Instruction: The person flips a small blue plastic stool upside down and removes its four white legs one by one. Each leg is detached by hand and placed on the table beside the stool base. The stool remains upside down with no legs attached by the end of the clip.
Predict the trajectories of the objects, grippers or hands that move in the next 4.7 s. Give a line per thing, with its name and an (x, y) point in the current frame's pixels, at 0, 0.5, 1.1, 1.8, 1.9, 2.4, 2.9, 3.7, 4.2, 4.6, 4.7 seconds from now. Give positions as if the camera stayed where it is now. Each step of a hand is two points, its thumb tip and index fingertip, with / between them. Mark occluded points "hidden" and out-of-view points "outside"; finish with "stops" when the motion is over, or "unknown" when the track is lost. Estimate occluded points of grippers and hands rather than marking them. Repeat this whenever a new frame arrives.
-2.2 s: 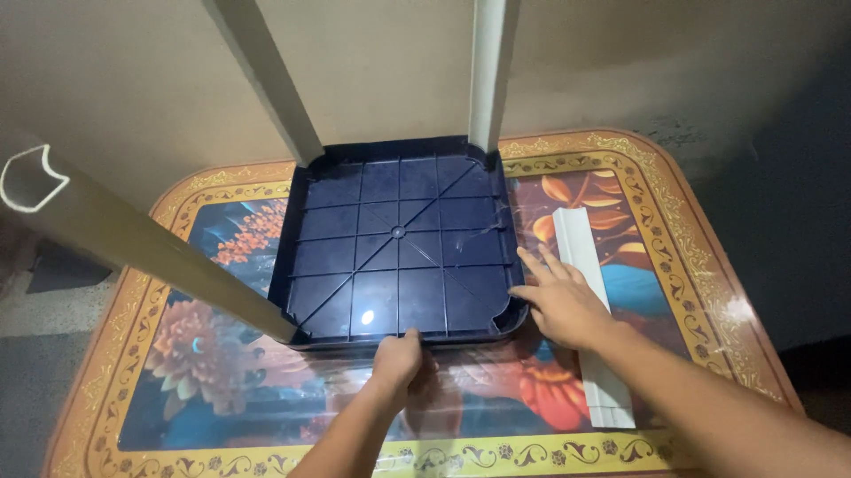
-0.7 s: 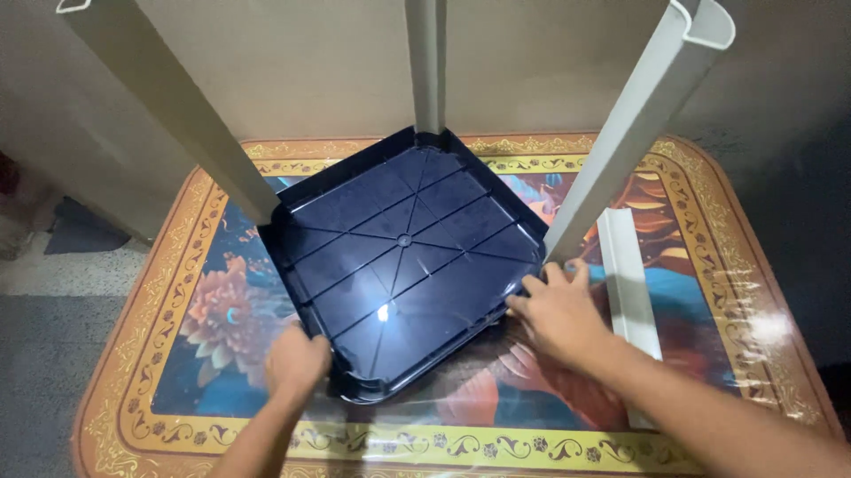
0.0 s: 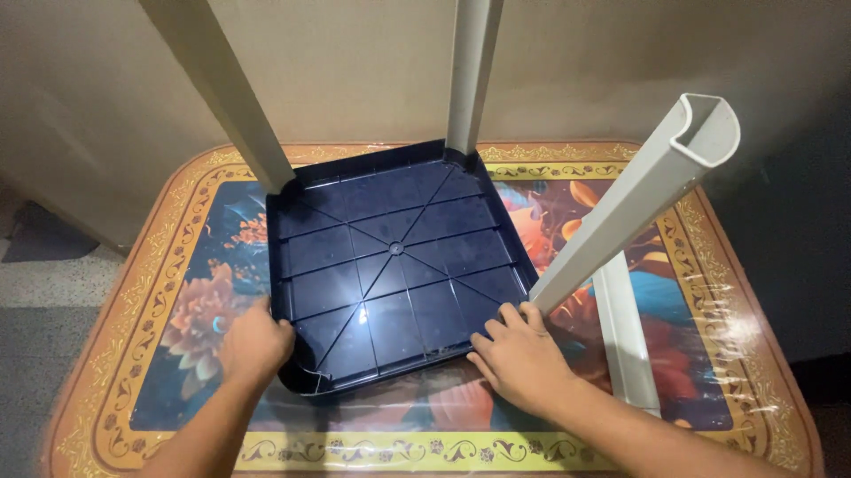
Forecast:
white plastic stool leg: (616, 216) (603, 217) (599, 230) (592, 233) (599, 239) (584, 243) (582, 249) (577, 241) (592, 246) (590, 253) (577, 255)
white plastic stool leg: (471, 66) (490, 76) stops
left hand: (282, 324)/(265, 297) (441, 370)/(430, 346) (438, 370)/(439, 310) (472, 361)/(458, 301) (474, 358)/(458, 300) (474, 361)/(459, 301) (474, 362)/(458, 302) (473, 362)/(465, 294) stops
right hand: (471, 358)/(481, 348) (547, 298)/(585, 279) (557, 248)/(619, 170) (567, 231)/(587, 190) (569, 233)/(592, 194) (555, 235)/(582, 197) (548, 240)/(577, 204) (542, 234)/(568, 204) (557, 233)/(584, 195) (552, 243)/(581, 203) (544, 248)/(578, 204)

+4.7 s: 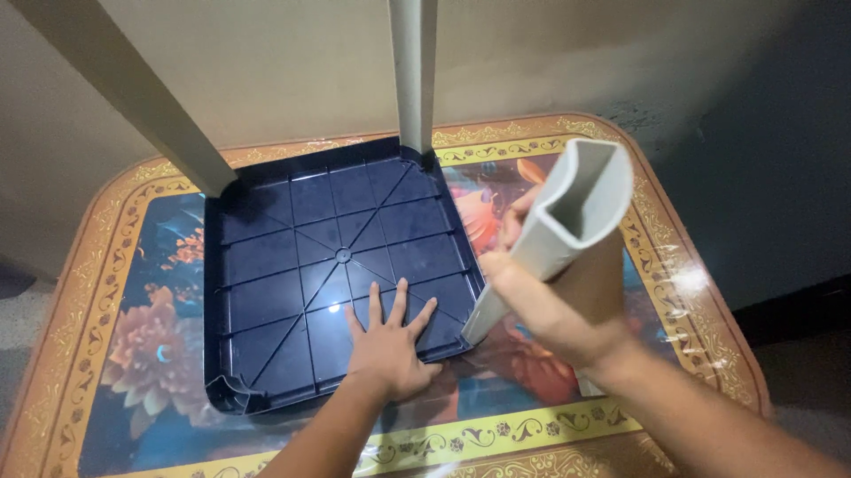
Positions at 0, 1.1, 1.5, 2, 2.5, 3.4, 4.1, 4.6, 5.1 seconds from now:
white plastic stool leg: (528, 262) (547, 246) (550, 244) (531, 254) (542, 263) (491, 210) (551, 283) (558, 310) (546, 299)
right hand: (489, 261)/(520, 210) (501, 246)/(531, 195) (498, 243)/(522, 195) (475, 318)/(532, 234) (474, 325)/(494, 298) (473, 319)/(490, 263) (547, 294)/(541, 272) (558, 314)/(558, 300) (547, 304)/(564, 276)

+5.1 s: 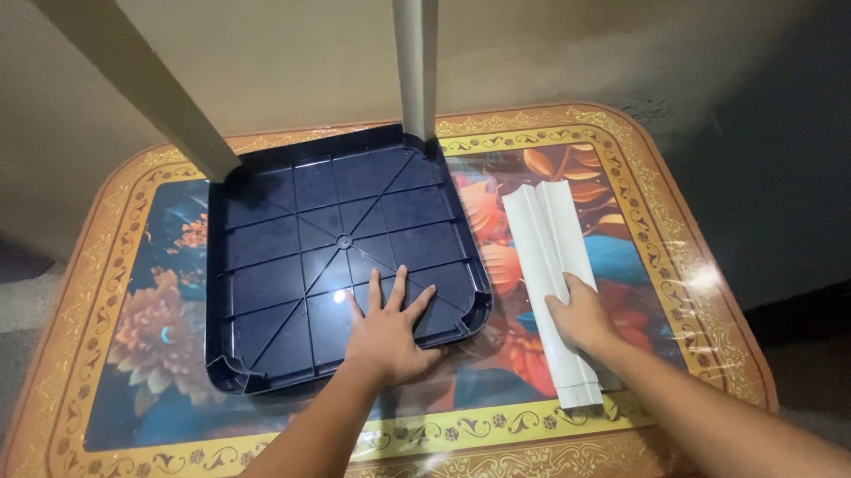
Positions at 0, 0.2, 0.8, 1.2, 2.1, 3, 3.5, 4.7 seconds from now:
white plastic stool leg: (548, 292) (540, 287) (546, 329) stops
white plastic stool leg: (418, 64) (418, 64) (428, 52) (433, 53) (494, 54) (541, 131) (530, 195) (514, 210)
left hand: (439, 357)/(430, 287) (439, 357)/(430, 286) (442, 352)/(433, 295) (402, 361)/(413, 318) (434, 379)/(416, 325) (368, 371)/(370, 356) (301, 368)/(314, 356) (392, 356)/(384, 301)
right hand: (549, 298)/(567, 270) (545, 302)/(567, 261) (508, 284)/(485, 243) (499, 304)/(476, 278) (470, 292)/(455, 260) (458, 304)/(467, 296) (420, 341)/(434, 339) (464, 221)/(489, 170)

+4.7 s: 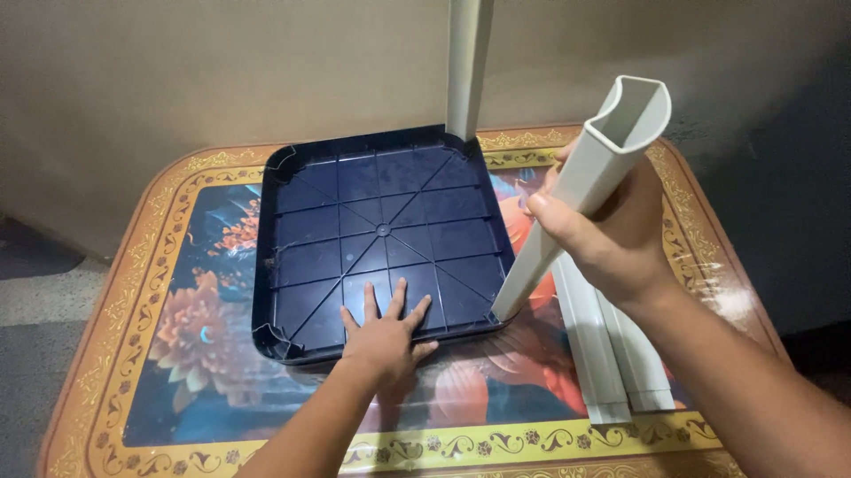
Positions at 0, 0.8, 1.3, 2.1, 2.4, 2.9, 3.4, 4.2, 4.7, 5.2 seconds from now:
white plastic stool leg: (565, 207) (567, 218) (562, 214) (562, 225) (559, 224) (550, 233) (559, 217) (553, 220) (557, 213) (549, 218)
left hand: (436, 349)/(427, 298) (445, 355)/(432, 286) stops
right hand: (536, 205)/(558, 162) (532, 229)/(556, 177) (523, 226)/(551, 185) (520, 246)/(551, 206) (519, 244)/(543, 200) (530, 265)/(529, 217) (538, 258)/(528, 207) (532, 258)/(529, 206) (533, 252)/(525, 204) (525, 256)/(525, 209)

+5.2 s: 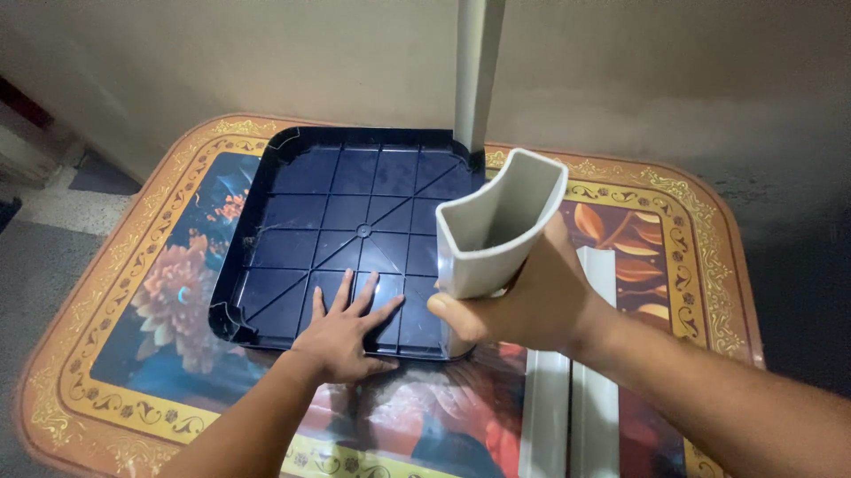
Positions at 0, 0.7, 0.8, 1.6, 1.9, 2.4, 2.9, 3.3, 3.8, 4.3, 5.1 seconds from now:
white plastic stool leg: (479, 271) (483, 263) (487, 262) (482, 258) (481, 262) (482, 263) (474, 281) (464, 279) (469, 238) (466, 248) (470, 246)
left hand: (395, 374)/(402, 298) (397, 370)/(402, 295) (398, 371)/(403, 295) (399, 369)/(403, 294) (418, 371)/(421, 279) (417, 370)/(428, 289) (416, 369)/(427, 287) (416, 365)/(424, 285) (417, 362)/(426, 282) stops
right hand: (442, 307)/(455, 254) (441, 301)/(450, 252) (438, 302)/(448, 258) (449, 293)/(467, 230) (440, 292)/(465, 227) (436, 298)/(458, 267) (428, 308)/(454, 260) (426, 294)/(447, 239) (426, 270)/(451, 208) (417, 298)/(459, 224) (431, 288)/(448, 264)

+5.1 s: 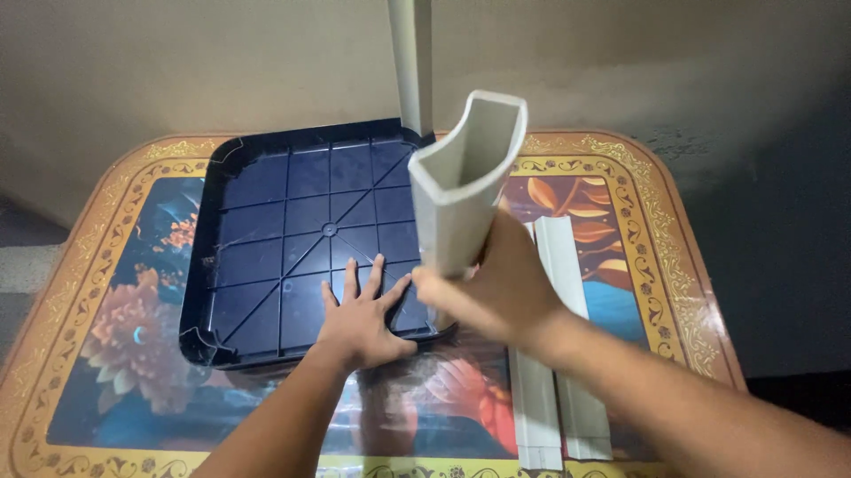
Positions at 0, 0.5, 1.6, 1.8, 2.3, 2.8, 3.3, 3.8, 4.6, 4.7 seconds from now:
white plastic stool leg: (455, 228) (462, 227) (474, 185) (437, 268) (468, 171) (492, 204) (537, 300) (513, 330) (498, 338) (498, 343)
right hand: (423, 274)/(435, 249) (427, 280)/(446, 238) (428, 270)/(455, 233) (409, 292)/(424, 238) (433, 262)/(456, 209) (469, 237)/(503, 196) (517, 280)/(531, 266) (503, 306)/(521, 292) (494, 307)/(506, 278) (484, 301)/(487, 266)

